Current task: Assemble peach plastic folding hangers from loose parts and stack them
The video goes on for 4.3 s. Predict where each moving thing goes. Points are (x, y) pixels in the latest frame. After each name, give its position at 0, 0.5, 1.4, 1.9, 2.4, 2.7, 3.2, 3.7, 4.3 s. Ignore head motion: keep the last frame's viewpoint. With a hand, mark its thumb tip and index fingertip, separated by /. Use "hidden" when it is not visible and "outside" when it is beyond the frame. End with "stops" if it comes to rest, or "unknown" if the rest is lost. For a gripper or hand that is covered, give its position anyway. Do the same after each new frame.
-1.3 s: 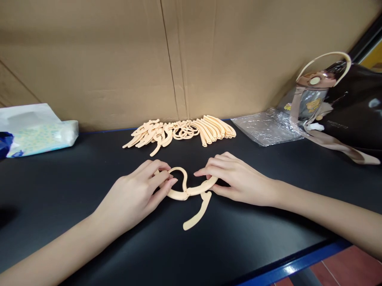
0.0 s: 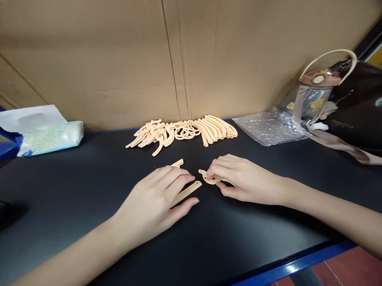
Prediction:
peach folding hanger: (182, 191) (156, 178) (156, 174) (156, 175) (157, 174) (157, 174) (161, 174) (179, 190) (183, 190)
peach notched hanger end piece: (211, 180) (211, 179) (217, 181) (209, 187) (209, 188) (210, 191) (209, 188) (209, 180) (208, 180)
left hand: (193, 197)/(194, 182) (198, 186)/(195, 188) (196, 190)/(199, 180) (195, 191)/(197, 189) (194, 191)/(197, 189) (196, 195)/(197, 193) (201, 196)/(203, 184) (183, 175)/(184, 162) (185, 176)/(185, 167)
right hand: (219, 181)/(213, 186) (211, 185)/(208, 179) (212, 182)/(212, 186) (212, 195)/(211, 197) (212, 196)/(209, 194) (214, 203)/(212, 204) (217, 195)/(212, 199) (222, 182)/(219, 199) (212, 207)/(199, 178)

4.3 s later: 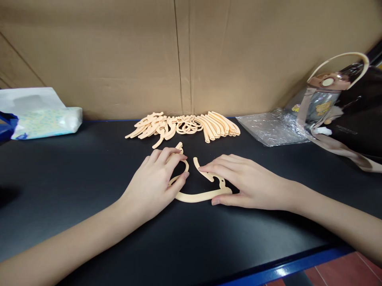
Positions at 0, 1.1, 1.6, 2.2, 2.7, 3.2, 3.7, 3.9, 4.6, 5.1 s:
peach folding hanger: (183, 184) (198, 186) (216, 189) (204, 191) (136, 163) (126, 161) (122, 162) (126, 162) stops
peach notched hanger end piece: hidden hidden hidden hidden hidden hidden hidden hidden (138, 128) (202, 154)
left hand: (186, 171)/(185, 162) (190, 176)/(184, 171) (193, 186)/(204, 175) (200, 202)/(209, 170) (135, 171)/(143, 156) (119, 168)/(129, 153) (137, 155)/(137, 140) (146, 143)/(145, 139) (145, 136)/(143, 125) (169, 175)/(189, 165)
right hand: (212, 203)/(199, 173) (226, 169)/(217, 177) (220, 164)/(215, 165) (218, 175)/(207, 174) (218, 176)/(208, 169) (215, 182)/(206, 178) (216, 181)/(206, 178) (215, 181)/(207, 179) (216, 181)/(207, 178) (215, 162)/(209, 139)

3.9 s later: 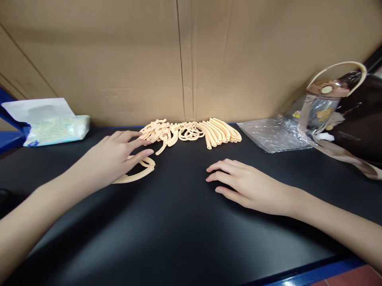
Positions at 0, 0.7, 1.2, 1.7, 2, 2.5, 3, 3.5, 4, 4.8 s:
peach notched hanger end piece: hidden (143, 136) (204, 163) (203, 158) (199, 172) (196, 181) (192, 190) (192, 192) (191, 198) (191, 198)
peach notched hanger end piece: hidden hidden hidden hidden hidden hidden (149, 132) (159, 116) (211, 170) (198, 187)
left hand: (150, 150)/(149, 145) (150, 144)/(147, 132) (172, 182)/(192, 173) (159, 157)/(171, 146) (139, 138)/(140, 136) (139, 141)/(142, 136) (141, 142)/(143, 136) (149, 140)/(153, 125) (175, 202)/(195, 172) (175, 179)/(171, 194)
right hand: (218, 189)/(209, 186) (218, 188)/(209, 186) (217, 170)/(211, 146) (223, 159)/(215, 159) (218, 170)/(208, 165) (215, 178)/(203, 173) (214, 184)/(204, 186) (215, 180)/(206, 178) (219, 169)/(210, 162) (209, 189)/(202, 183)

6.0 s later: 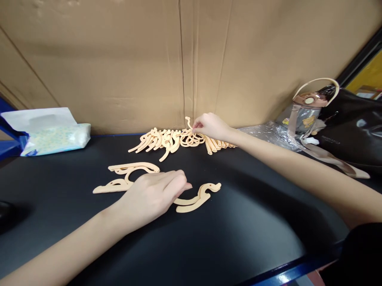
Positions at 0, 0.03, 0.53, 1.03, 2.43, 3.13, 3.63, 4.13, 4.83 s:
peach notched hanger end piece: (199, 203) (199, 203) (199, 203) (199, 203) (199, 203) (199, 203) (211, 213) (213, 210) (222, 198)
peach hanger hook: (190, 125) (190, 125) (196, 185) hidden (208, 198) (209, 215) (216, 212) (215, 219) (213, 185)
peach curved hanger arm: hidden hidden hidden hidden (199, 167) (197, 173) (195, 178) (196, 183) (189, 181)
right hand: (194, 130)/(194, 132) (194, 131)/(195, 132) (206, 189)/(213, 191) (219, 133)/(221, 133) (203, 169)/(198, 155) (210, 226)/(220, 212) (228, 207)/(235, 213) (218, 221)/(218, 218) (229, 193)/(220, 198)

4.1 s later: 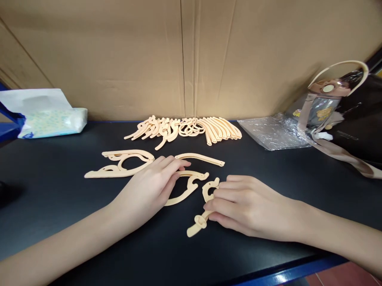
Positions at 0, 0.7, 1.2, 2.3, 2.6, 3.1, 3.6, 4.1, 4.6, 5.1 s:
peach notched hanger end piece: (206, 203) (216, 191) hidden (214, 184) stops
peach hanger hook: (207, 212) (207, 177) (203, 169) (218, 165) (220, 158) (210, 151) (214, 153) (215, 156) (221, 152) (225, 154)
peach curved hanger arm: (190, 174) (182, 172) (179, 164) (186, 164) (190, 172) (195, 184) (197, 187) stops
left hand: (179, 172)/(188, 170) (177, 174)/(186, 161) (175, 165)/(184, 160) (184, 175)/(183, 184) (187, 180)/(183, 192) (194, 192)/(189, 193) (195, 196)/(195, 191) (195, 199)/(197, 188) (197, 194)/(194, 191) (196, 192)/(194, 188)
right hand: (210, 214)/(211, 211) (224, 187)/(214, 190) (218, 177)/(206, 184) (206, 202)/(211, 196) (210, 188)/(217, 185) (210, 177)/(207, 169) (209, 185)/(203, 179) (208, 188)/(200, 184) (213, 182)/(204, 179) (214, 184)/(206, 185)

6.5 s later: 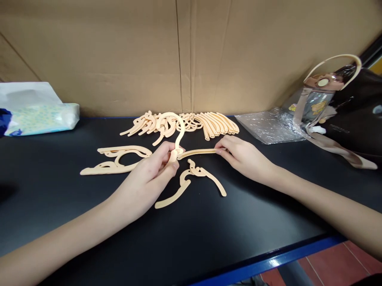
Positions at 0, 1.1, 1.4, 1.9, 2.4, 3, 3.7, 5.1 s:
peach hanger hook: (180, 127) (173, 129) (180, 137) (189, 144) (191, 144) (187, 144) (188, 145) (196, 141)
peach curved hanger arm: (171, 160) (155, 170) (155, 178) (158, 185) (158, 188) (160, 170) (159, 169) (177, 167)
peach curved hanger arm: (200, 151) (199, 152) (202, 156) (204, 157) (206, 158) (206, 157) (206, 163) (215, 153)
left hand: (180, 158)/(179, 163) (176, 145)/(177, 147) (181, 152)/(186, 157) (185, 161)/(189, 158) (187, 166)/(192, 161) (190, 169)/(185, 173) (190, 170)/(187, 173) (174, 171)/(185, 166)
right hand: (219, 149)/(216, 153) (218, 148)/(211, 149) (220, 147)/(213, 149) (223, 145)/(215, 149) (224, 144)/(217, 148) (224, 143)/(217, 147) (214, 160)/(215, 159) (226, 152)/(231, 156)

